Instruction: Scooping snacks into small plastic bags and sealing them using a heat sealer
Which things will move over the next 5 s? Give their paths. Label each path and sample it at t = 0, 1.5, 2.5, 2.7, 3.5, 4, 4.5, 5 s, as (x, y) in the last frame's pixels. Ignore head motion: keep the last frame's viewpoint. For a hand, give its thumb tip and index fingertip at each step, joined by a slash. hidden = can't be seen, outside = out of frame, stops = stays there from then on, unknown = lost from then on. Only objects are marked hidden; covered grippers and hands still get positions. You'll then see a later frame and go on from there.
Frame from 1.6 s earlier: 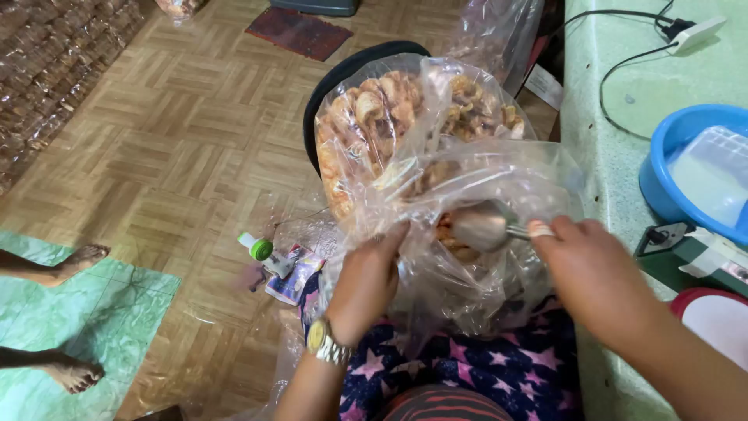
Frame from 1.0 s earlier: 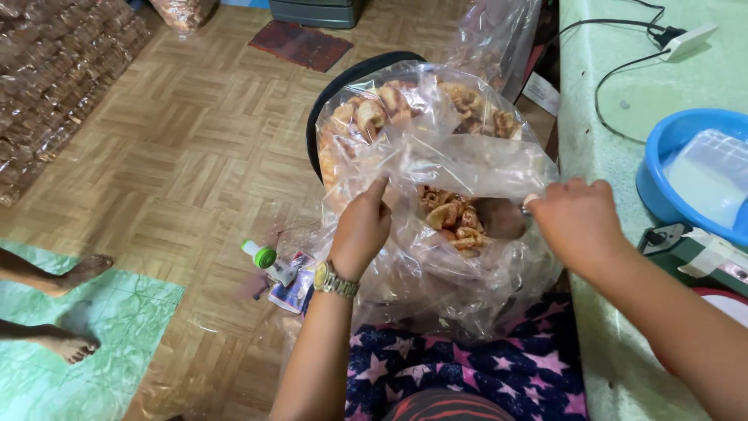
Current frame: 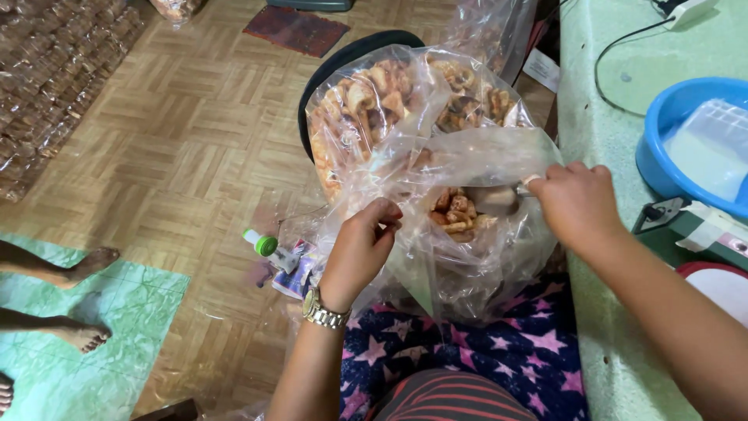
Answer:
metal scoop: (498, 199) (471, 218) (513, 160) (513, 158) (501, 199) (495, 202) (492, 205) (540, 208)
small clear plastic bag: (411, 263) (412, 258) hidden hidden (428, 201) (438, 192) (414, 180) (401, 172)
large clear bag of pork rinds: (444, 228) (444, 228) (439, 203) (445, 204) (449, 214) stops
scoopful of pork rinds: hidden (456, 215) (503, 160) (504, 158) (491, 200) (484, 201) (478, 206) (524, 209)
left hand: (383, 234)/(400, 218) (391, 233)/(395, 218) (381, 160)/(394, 112) (384, 161)/(399, 115) (408, 185)/(425, 162) (440, 185)/(449, 179) (405, 213)/(424, 168) (390, 209)/(402, 153)
right hand: (552, 201)/(539, 197) (496, 244)/(496, 223) (544, 199)/(542, 179) (545, 197)/(544, 180) (543, 237)/(537, 215) (531, 242)/(532, 220) (532, 249)/(529, 224) (595, 258)/(593, 229)

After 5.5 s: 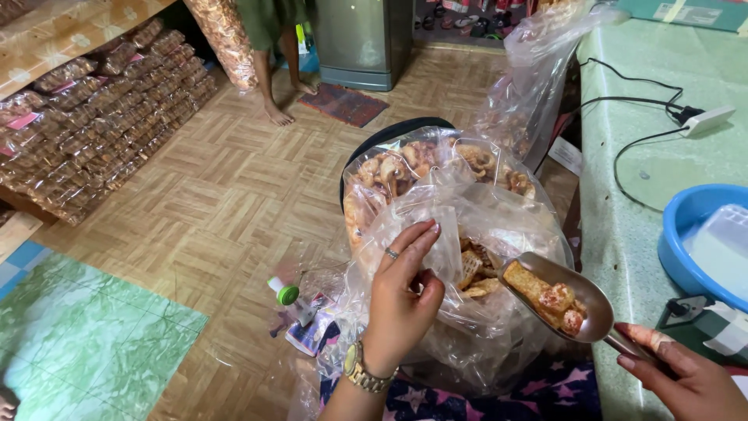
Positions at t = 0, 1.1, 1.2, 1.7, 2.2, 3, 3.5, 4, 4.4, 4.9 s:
metal scoop: (566, 301) (589, 309) (587, 312) (570, 321) (556, 311) (548, 301) (533, 278) (533, 267) (555, 245) (499, 244)
small clear plastic bag: (425, 240) (436, 230) (464, 234) (466, 264) (470, 261) (471, 266) (465, 260) (464, 260) (463, 249) (450, 242)
scoopful of pork rinds: (547, 298) (568, 308) (565, 309) (553, 319) (543, 310) (529, 303) (515, 281) (519, 277) (485, 245) (455, 222)
left hand: (427, 278)/(441, 233) (448, 291)/(460, 240) (457, 287)/(490, 251) (482, 291)/(512, 259) (484, 306)/(507, 257) (493, 306)/(507, 260) (490, 296)/(501, 251) (495, 288)/(509, 250) (480, 268)/(477, 225) (432, 236)/(441, 195)
right hand: (624, 365)/(618, 331) (651, 376)/(645, 340) (651, 379)/(644, 338) (643, 388)/(633, 346) (632, 369)/(619, 332) (619, 339)/(599, 306) (590, 299)/(575, 285) (608, 276)/(583, 283) (636, 265)/(612, 241) (538, 274)/(537, 270)

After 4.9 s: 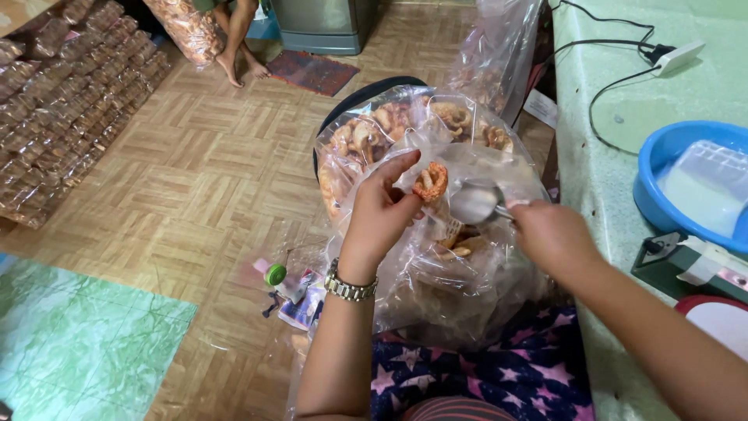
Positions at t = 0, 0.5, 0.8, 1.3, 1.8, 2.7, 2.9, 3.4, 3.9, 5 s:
metal scoop: (479, 203) (456, 209) stops
small clear plastic bag: (428, 206) (439, 205) (472, 207) (488, 216) (471, 230) (390, 223) (391, 226) (384, 229) (450, 250) (473, 270)
scoopful of pork rinds: (431, 185) (450, 189) (463, 210) (483, 228) (468, 238) (385, 234) (387, 236) (380, 238) (437, 255) (460, 271)
long pork rind strip: hidden hidden hidden hidden hidden hidden (449, 252) (459, 223) (543, 232) (500, 258)
left hand: (409, 202)/(415, 157) (432, 204)/(435, 158) (471, 211)/(491, 174) (417, 224)/(465, 204) (442, 263)/(445, 225) (370, 246)/(373, 232) (368, 251)/(372, 233) (360, 250)/(366, 229) (417, 269)/(413, 238) (433, 265)/(438, 252)
right hand: (519, 229)/(518, 226) (504, 215)/(501, 178) (481, 232)/(484, 222) (538, 195)/(546, 192) (538, 226)/(532, 213) (447, 287)/(438, 276) (470, 255)/(468, 246) (481, 237)/(485, 221) (578, 247)/(579, 237) (531, 277)/(530, 262)

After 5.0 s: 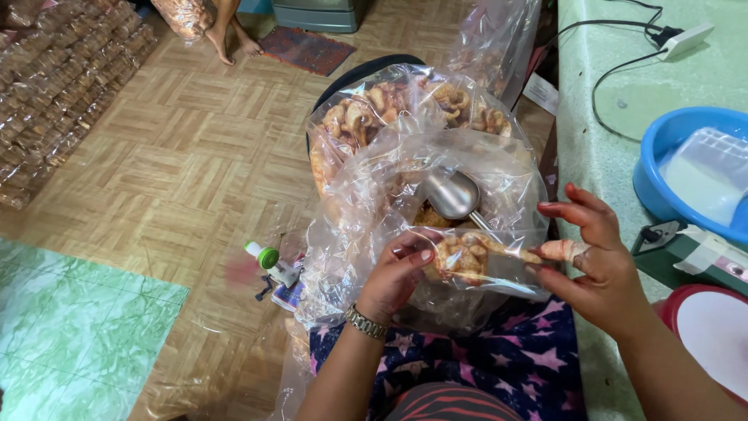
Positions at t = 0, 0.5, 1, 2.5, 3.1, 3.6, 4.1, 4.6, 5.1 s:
small clear plastic bag: (473, 260) (469, 261) (481, 264) (476, 268) (490, 323) (474, 281) (472, 279) (410, 297) (374, 269)
scoopful of pork rinds: (459, 260) (455, 262) (463, 270) (474, 279) (486, 334) (475, 291) (470, 282) (407, 303) (374, 271)
long pork rind strip: (503, 248) (480, 248) (486, 249) (456, 252) (466, 304) (448, 278) hidden hidden hidden
left hand: (432, 254)/(436, 240) (440, 268)/(444, 233) (447, 280)/(455, 237) (458, 287)/(457, 232) (475, 325)/(493, 294) (470, 317)/(479, 261) (487, 311)/(468, 232) (421, 324)/(413, 257) (401, 282)/(369, 222)
right hand: (533, 268)/(533, 252) (522, 269)/(512, 254) (529, 264)/(519, 243) (520, 267)/(494, 246) (532, 318)/(490, 287) (514, 252)/(508, 246) (499, 261)/(493, 247) (450, 223)/(424, 217) (419, 201)/(415, 194)

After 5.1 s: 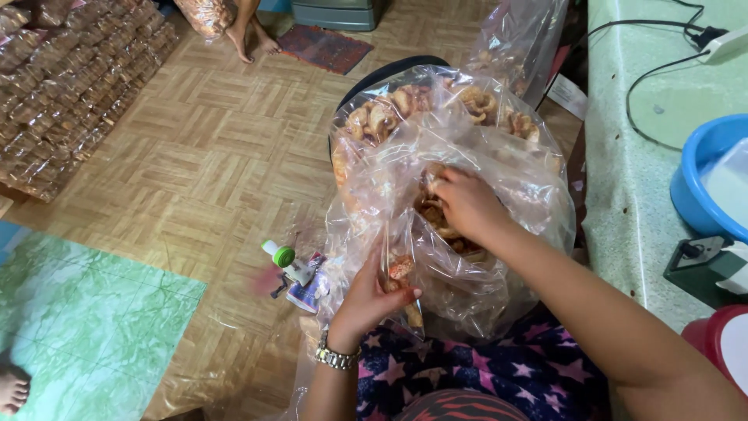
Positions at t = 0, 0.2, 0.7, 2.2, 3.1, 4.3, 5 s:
small clear plastic bag: (401, 276) (396, 275) (404, 287) (470, 279) (511, 288) outside outside
scoopful of pork rinds: (401, 278) (395, 275) (403, 288) (469, 286) (517, 299) outside outside
small pale pork rind: hidden hidden hidden (472, 256) (501, 270) outside outside
left hand: (429, 291)/(396, 228) (428, 295)/(397, 234) (423, 307)/(394, 240) (493, 315)/(457, 224) (517, 312)/(516, 240) outside outside
right hand: (444, 206)/(440, 198) (436, 253)/(438, 254) (440, 223)/(433, 211) (490, 259)/(485, 246) (575, 259)/(541, 258) outside outside

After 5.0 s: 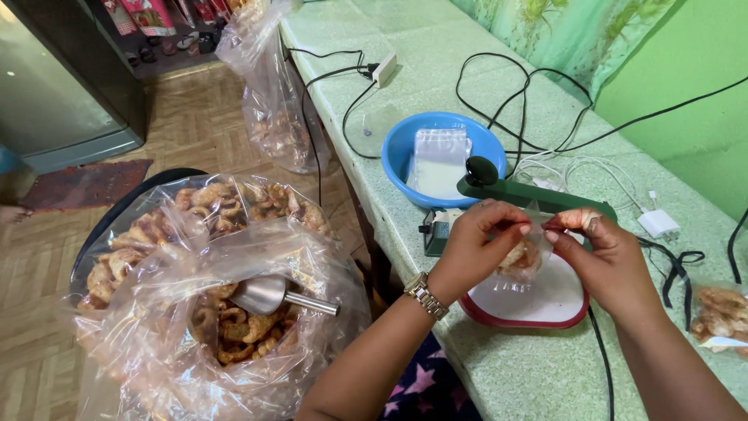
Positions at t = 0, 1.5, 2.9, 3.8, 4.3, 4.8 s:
small clear plastic bag: (519, 250) (516, 258) (517, 255) (531, 269) hidden hidden
scoopful of pork rinds: (519, 258) (525, 265) (525, 262) (542, 274) hidden hidden
long pork rind strip: hidden (497, 261) (496, 256) (515, 276) hidden hidden
small pale pork rind: (513, 254) (507, 241) (507, 235) (522, 247) hidden hidden
left hand: (525, 228)/(527, 224) (468, 196)/(479, 197) (502, 142)/(490, 166) (534, 102)/(529, 118) (457, 191)/(447, 194) (414, 169)/(423, 148)
right hand: (551, 237)/(550, 227) (513, 198)/(513, 202) (532, 263)/(534, 235) (545, 288)/(555, 247) unknown

